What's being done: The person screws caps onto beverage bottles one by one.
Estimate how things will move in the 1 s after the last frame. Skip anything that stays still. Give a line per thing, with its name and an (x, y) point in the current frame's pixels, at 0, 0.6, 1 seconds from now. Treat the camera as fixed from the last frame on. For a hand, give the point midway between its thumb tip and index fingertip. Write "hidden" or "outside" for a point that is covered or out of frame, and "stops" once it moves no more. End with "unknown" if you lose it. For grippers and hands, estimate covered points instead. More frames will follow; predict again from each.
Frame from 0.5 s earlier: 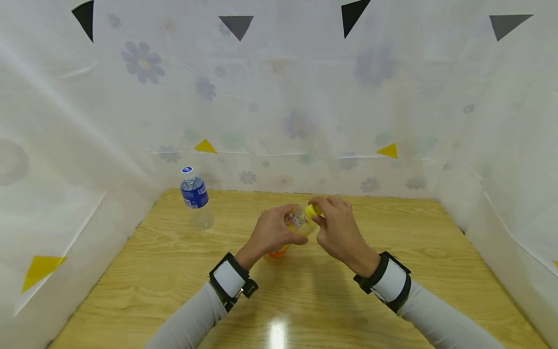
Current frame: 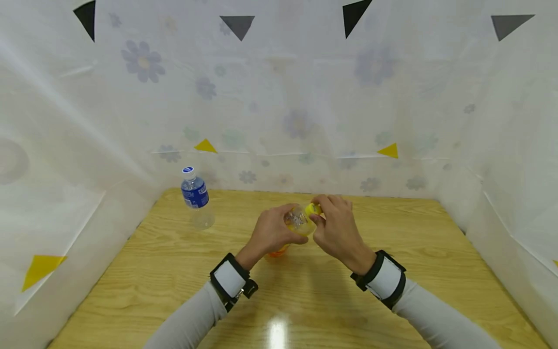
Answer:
yellow bottle cap: (312, 209) (313, 209) (300, 193)
left hand: (307, 223) (307, 223) (296, 210)

